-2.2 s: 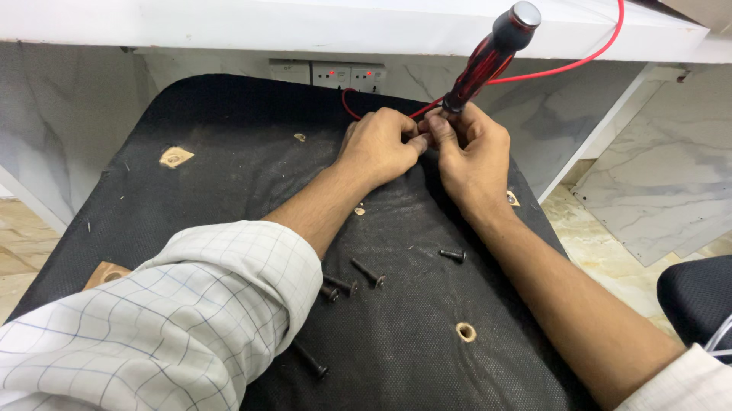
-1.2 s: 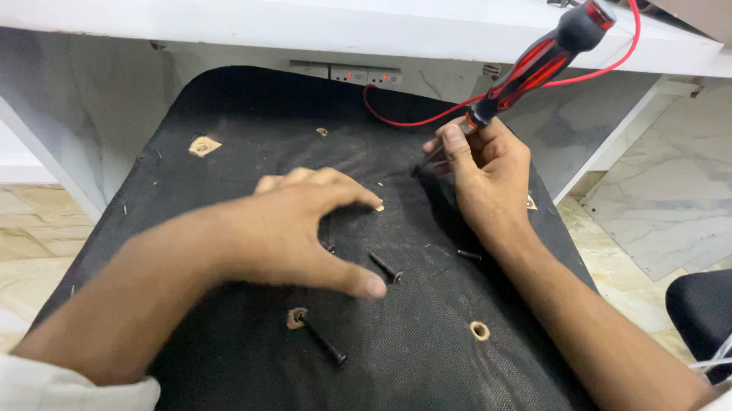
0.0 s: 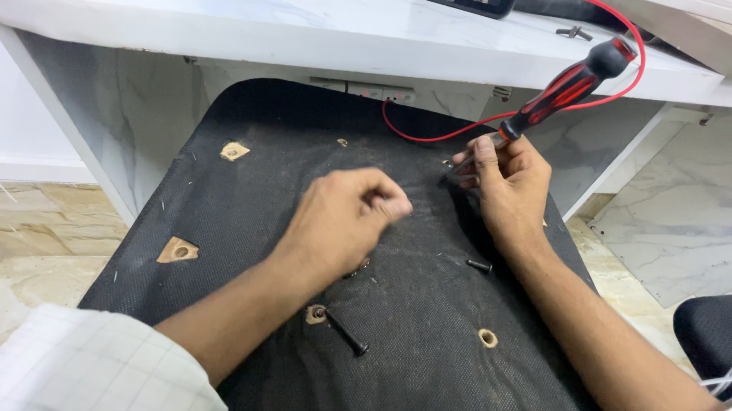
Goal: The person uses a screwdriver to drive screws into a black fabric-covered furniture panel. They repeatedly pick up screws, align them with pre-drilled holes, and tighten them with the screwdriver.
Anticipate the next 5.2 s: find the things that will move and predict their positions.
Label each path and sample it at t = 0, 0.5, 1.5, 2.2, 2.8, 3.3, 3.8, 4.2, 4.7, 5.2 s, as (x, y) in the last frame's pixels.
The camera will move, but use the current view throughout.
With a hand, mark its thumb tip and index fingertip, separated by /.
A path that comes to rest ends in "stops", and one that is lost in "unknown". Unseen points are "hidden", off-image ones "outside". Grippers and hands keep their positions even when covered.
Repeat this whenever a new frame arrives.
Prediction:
red and black screwdriver: (531, 114) (508, 117) (511, 122) (507, 127) (509, 125) (507, 127) (507, 129) (500, 119) (442, 49) (435, 102)
black screw: (372, 231) (351, 201) hidden (363, 118) (360, 119) (346, 121) (346, 123) (362, 136) hidden hidden
left hand: (402, 209)/(393, 214) (361, 195)/(355, 190) (368, 131)/(351, 123) (378, 133)/(356, 120) (371, 133)/(353, 120) (352, 135)/(339, 126) (346, 136)/(337, 124) (364, 150)/(362, 138) (369, 126)/(365, 125) (374, 135)/(372, 123)
right hand: (480, 139)/(471, 145) (459, 147)/(455, 154) (458, 152)/(457, 157) (454, 155)/(446, 162) (456, 150)/(448, 161) (456, 150)/(448, 162) (458, 152)/(447, 164) (449, 153)/(443, 163) (398, 72)/(410, 72) (388, 105)/(398, 109)

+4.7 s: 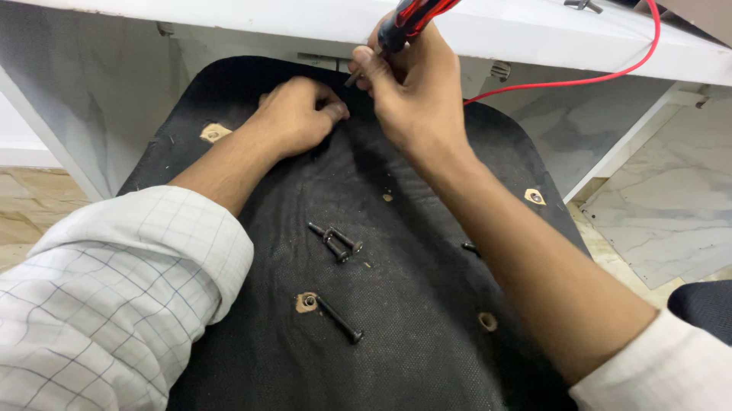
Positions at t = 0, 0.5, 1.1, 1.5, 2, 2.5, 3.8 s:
red and black screwdriver: (403, 25) (401, 82) (407, 79) (403, 77) (405, 73) (415, 79) (410, 58)
left hand: (342, 112)/(339, 111) (347, 121)/(345, 109) (346, 122)/(348, 111) (348, 123)/(351, 108) (351, 125)/(353, 109) (353, 119)/(352, 108) (354, 117)/(352, 108)
right hand: (360, 51)/(372, 50) (353, 85)/(364, 90) (362, 86)/(375, 87) (360, 87)/(375, 91) (361, 84)/(379, 89) (389, 84)/(414, 59) (382, 75)/(404, 53)

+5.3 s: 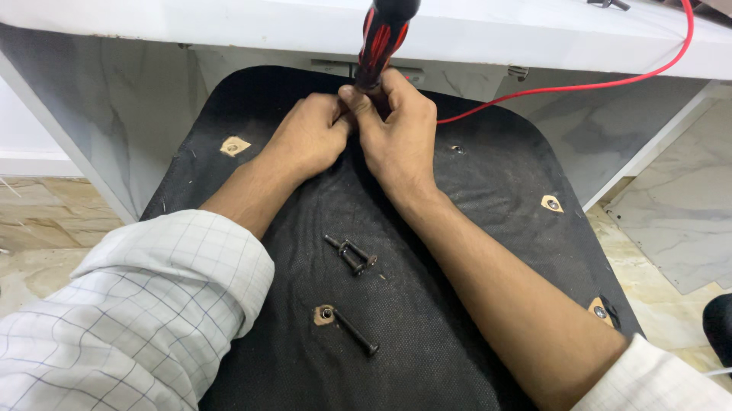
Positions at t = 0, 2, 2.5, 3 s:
red and black screwdriver: (372, 63) (490, 61) (482, 60) (475, 59)
left hand: (352, 117)/(345, 134) (271, 51)/(295, 56) unknown
right hand: (346, 87)/(359, 97) (454, 63)/(485, 48) unknown

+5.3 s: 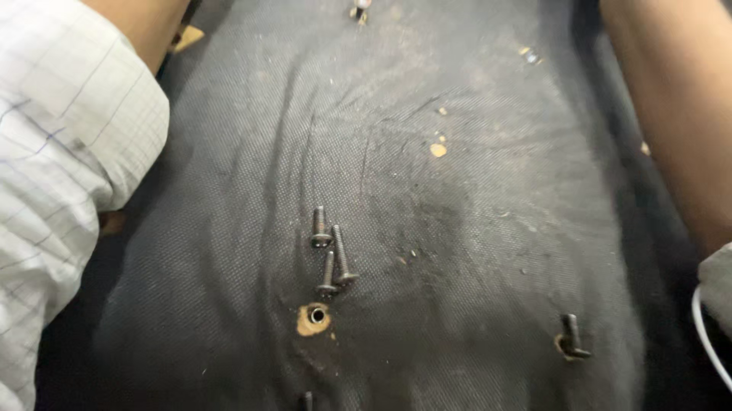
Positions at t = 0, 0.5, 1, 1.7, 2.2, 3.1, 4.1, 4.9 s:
red and black screwdriver: hidden hidden hidden (680, 106) (662, 122) outside outside outside
black screw: (359, 8) (359, 8) (359, 8) (359, 8) (400, 8) (472, 7) hidden hidden

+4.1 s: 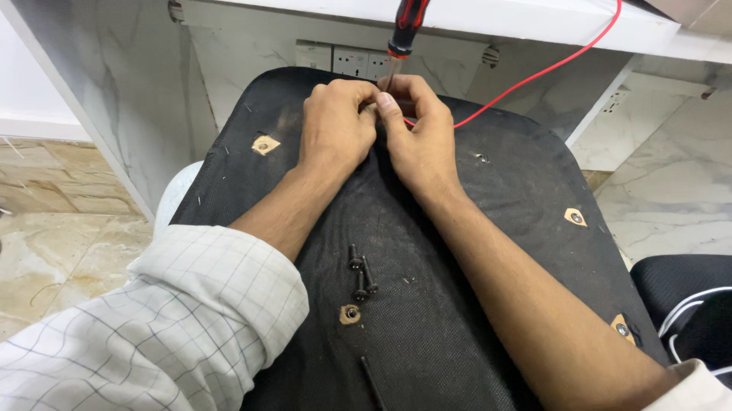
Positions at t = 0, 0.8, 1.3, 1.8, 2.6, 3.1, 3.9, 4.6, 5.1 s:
red and black screwdriver: (404, 34) (420, 62) (418, 55) (415, 51) (399, 55) (408, 52) (409, 47) (409, 53) (410, 53)
left hand: (379, 101)/(382, 98) (380, 129)/(380, 114) (372, 133)/(374, 122) (376, 132)/(376, 122) (375, 126)/(376, 123) (380, 125)/(378, 120) stops
right hand: (383, 96)/(381, 85) (395, 90)/(399, 93) (388, 85)/(391, 95) (386, 84)/(393, 95) (378, 94)/(386, 106) (384, 95)/(391, 106) (389, 91)/(383, 92) (383, 96)/(391, 108) (386, 94)/(388, 103)

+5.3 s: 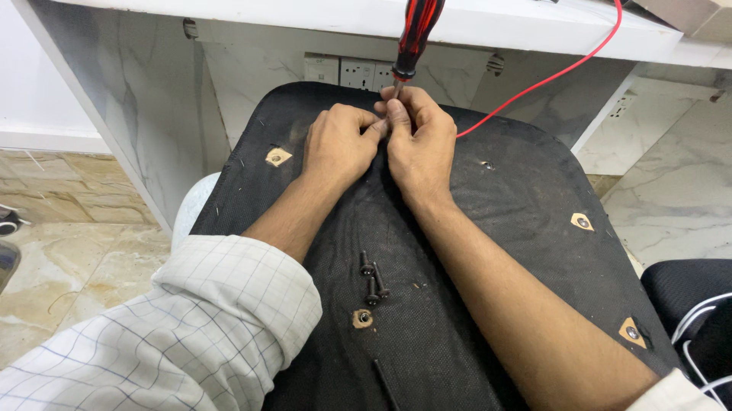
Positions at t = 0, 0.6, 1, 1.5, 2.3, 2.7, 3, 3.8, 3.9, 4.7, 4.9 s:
right hand: (392, 100)/(384, 93) (393, 100)/(388, 102) (390, 100)/(384, 100) (391, 102)/(382, 100) (390, 103)/(396, 112) (393, 100)/(386, 102) (390, 99)/(391, 107) (387, 105)/(391, 113) (385, 105)/(392, 114) (390, 103)/(381, 98) (387, 103)/(393, 109)

